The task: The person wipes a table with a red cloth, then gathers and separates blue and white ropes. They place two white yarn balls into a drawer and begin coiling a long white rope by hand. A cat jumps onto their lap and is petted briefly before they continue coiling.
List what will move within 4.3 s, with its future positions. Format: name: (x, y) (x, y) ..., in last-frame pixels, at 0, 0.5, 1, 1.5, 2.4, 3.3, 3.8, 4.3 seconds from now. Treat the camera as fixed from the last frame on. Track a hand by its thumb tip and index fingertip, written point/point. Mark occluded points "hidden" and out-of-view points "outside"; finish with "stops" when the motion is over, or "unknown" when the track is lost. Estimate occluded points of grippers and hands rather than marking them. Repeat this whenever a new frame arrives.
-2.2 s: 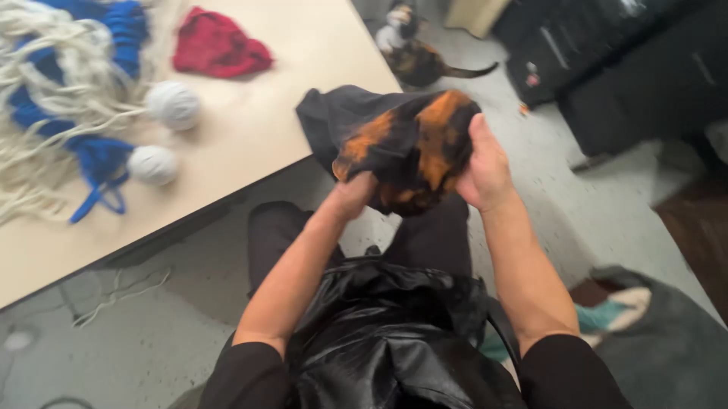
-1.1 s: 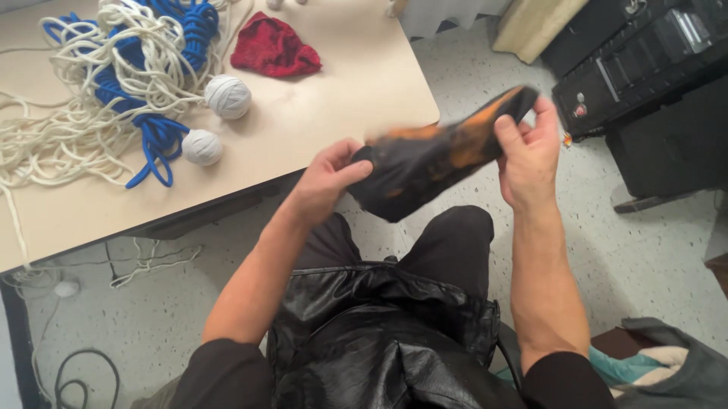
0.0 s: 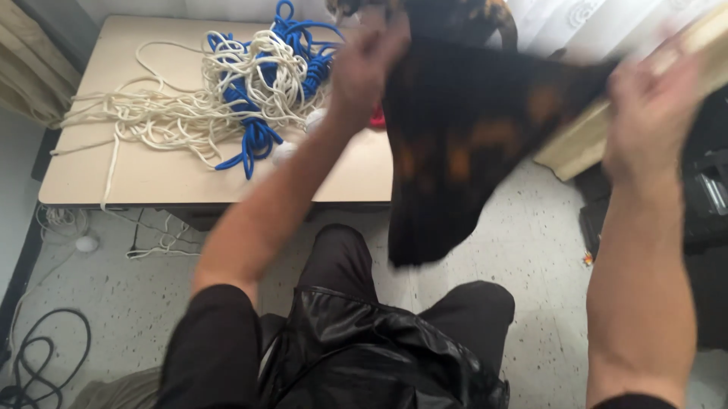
black and orange cloth: (461, 136) (417, 147) (401, 150) (396, 149) (393, 157) (404, 176) (447, 226) (431, 233)
red cloth: (378, 118) (378, 118) (378, 118) (378, 118) (378, 118) (378, 118) (374, 134) (404, 147)
left hand: (404, 33)/(397, 51) (359, 195)/(352, 183) (341, 112)/(341, 119) (372, 198)/(374, 188) (388, 191)/(386, 159) (405, 182)/(399, 155) (382, 165)/(377, 160) (407, 143)/(404, 131)
right hand: (628, 60)/(660, 26) (524, 214)/(522, 202) (458, 123)/(461, 117) (422, 197)/(416, 188) (404, 204)/(404, 171) (396, 193)/(412, 163) (454, 229)/(464, 217) (441, 233)/(449, 221)

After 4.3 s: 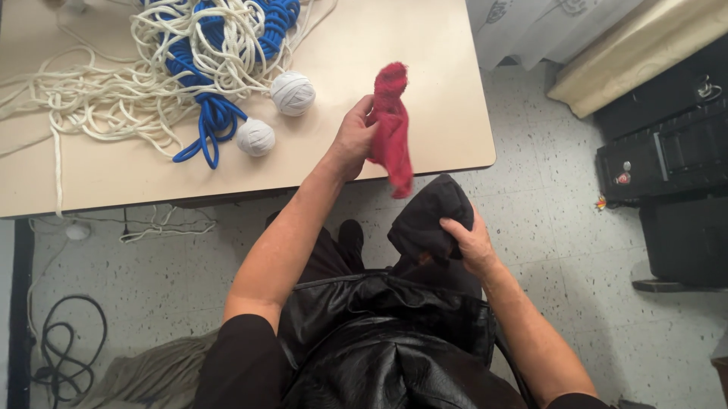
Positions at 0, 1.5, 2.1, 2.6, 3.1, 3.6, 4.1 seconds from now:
black and orange cloth: (430, 218) (398, 216) (403, 219) (452, 191) (384, 181) (328, 157) (329, 149)
red cloth: (391, 127) (365, 152) (363, 168) (373, 170) (385, 134) (387, 129) (449, 44)
left hand: (396, 119)/(391, 104) (322, 165)/(324, 160) (317, 169)/(315, 160) (326, 141)/(321, 125) (389, 196)/(373, 151) (339, 163)/(318, 131) (331, 151)/(313, 128)
right hand: (441, 219)/(451, 202) (400, 213)/(404, 192) (402, 217)/(408, 204) (454, 193)/(463, 177) (381, 197)/(399, 164) (357, 155)/(342, 131) (426, 28)/(430, 9)

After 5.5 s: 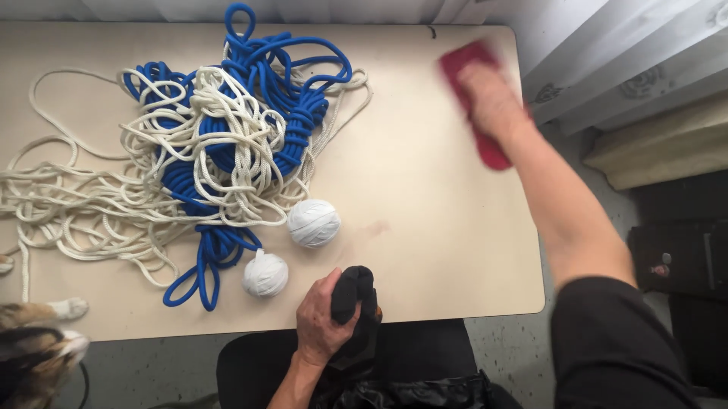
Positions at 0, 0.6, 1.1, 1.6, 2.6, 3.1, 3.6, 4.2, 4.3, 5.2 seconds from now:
black and orange cloth: (356, 298) (355, 293) (362, 287) (365, 282) (364, 283) (353, 282) (358, 283) (360, 278) (359, 276) (356, 273)
red cloth: (483, 102) (482, 101) (463, 111) (491, 96) (463, 177) (423, 172) (490, 153) (474, 81) (438, 87) (379, 88)
left hand: (359, 297)/(338, 271) (359, 292)/(338, 266) (365, 285)/(344, 258) (369, 282)/(347, 255) (369, 287)/(347, 254) (356, 281)/(332, 256) (360, 281)/(340, 259) (362, 281)/(341, 257) (362, 280)/(340, 255) (358, 276)/(337, 251)
right hand: (475, 101)/(461, 73) (478, 90)/(461, 65) (443, 108)/(425, 94) (462, 79)/(479, 55) (442, 183)/(433, 159) (391, 167)/(390, 141) (460, 143)/(468, 115) (447, 65)/(471, 43) (406, 89)/(401, 57) (332, 70)/(339, 36)

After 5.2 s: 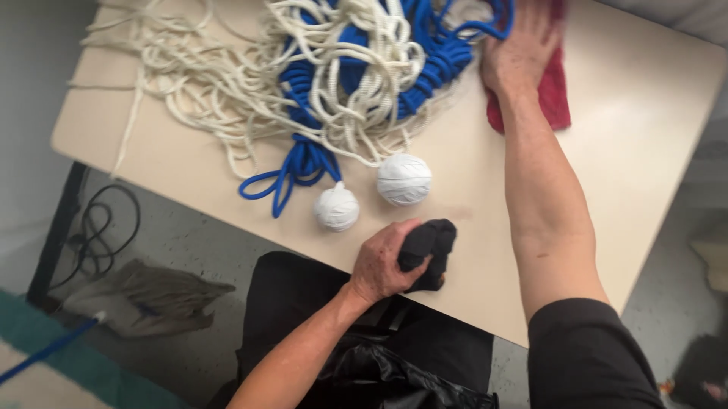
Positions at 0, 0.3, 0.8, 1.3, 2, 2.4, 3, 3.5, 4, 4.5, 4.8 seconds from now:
black and orange cloth: (429, 250) (430, 254) (430, 256) (429, 258) (440, 263) (431, 263) (372, 317) (359, 352) (501, 340) (514, 303) (530, 277)
red cloth: (532, 68) (546, 72) (493, 208) (490, 198) (613, 151) (495, 285) (423, 272) (422, 263) (548, 270) (563, 304) (563, 304)
left hand: (429, 254)/(420, 221) (430, 257)/(421, 224) (431, 260)/(422, 223) (431, 261)/(423, 226) (432, 260)/(424, 232) (429, 257)/(417, 224) (369, 292)/(361, 278) (365, 314)/(356, 299) (477, 308)/(486, 293) (463, 280)/(460, 259) (439, 310)/(444, 296)
right hand: (492, 28)/outside (517, 36)/(521, 1) (446, 228)/(430, 204) (450, 196)/(456, 161) (592, 93)/(620, 80) (430, 282)/(431, 245) (370, 272)/(377, 233) (374, 259)/(389, 225) (570, 283)/(578, 253) (541, 311)/(569, 292) (492, 277)/(523, 253)

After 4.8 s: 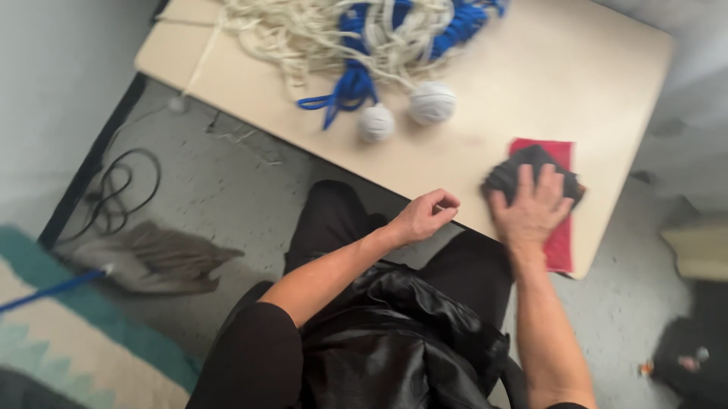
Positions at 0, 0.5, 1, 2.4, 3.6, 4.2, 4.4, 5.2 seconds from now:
black and orange cloth: (530, 182) (570, 146) (561, 152) stops
tightly wrapped blue rope bundle: (355, 51) (355, 51) (355, 51) (359, 14) (361, 5) outside outside outside
long white rope: (324, 34) (324, 34) (324, 34) (407, 77) (404, 75) (393, 77) (404, 90) (371, 52)
left hand: (455, 213)/(459, 205) (355, 181)/(359, 180) (431, 64)/outside (375, 5)/(347, 18) (369, 14)/(356, 16) outside outside outside
right hand: (497, 196)/(524, 167) (543, 153)/(569, 133) (399, 120)/(410, 83) (415, 139)/(449, 112) (421, 150)/(454, 120) (415, 146)/(444, 113) (413, 147)/(442, 113) (414, 153)/(430, 122)

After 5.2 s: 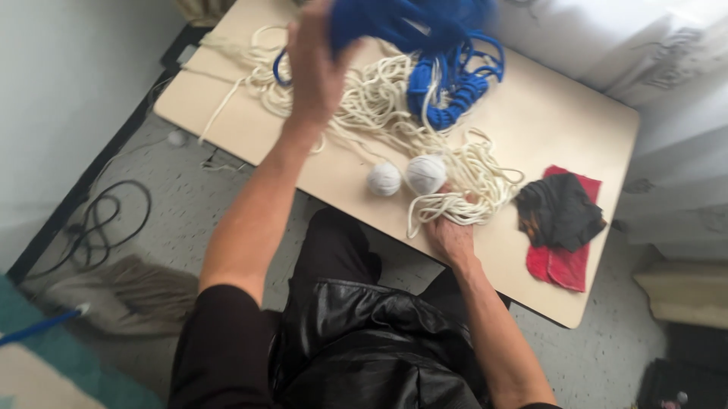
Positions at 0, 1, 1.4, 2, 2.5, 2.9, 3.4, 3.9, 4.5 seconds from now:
tightly wrapped blue rope bundle: (370, 23) (264, 90) (279, 28) (435, 94) (490, 144) (462, 142) (485, 205) (388, 201) (191, 229)
loosely coiled blue rope bundle: (453, 82) (451, 75) (574, 75) (632, 126) (587, 181) (632, 179) (551, 132) (416, 126) (126, 203)
long white rope: (398, 125) (410, 107) stops
left hand: (364, 37)/(336, 3) (256, 99)/(223, 66) (327, 47)/(288, 11) (454, 78)/(440, 74) (498, 148)/(496, 139) (475, 142)/(466, 140) (471, 136)/(507, 147) (393, 165)/(387, 136) (131, 220)/(113, 201)
right hand: (425, 208)/(440, 180) (406, 116)/(429, 100) (645, 90)/(615, 80) outside/(699, 95) (675, 164)/(582, 154) outside/(678, 162) (472, 194)/(505, 157) (404, 205)/(386, 187) (354, 210)/(342, 196)

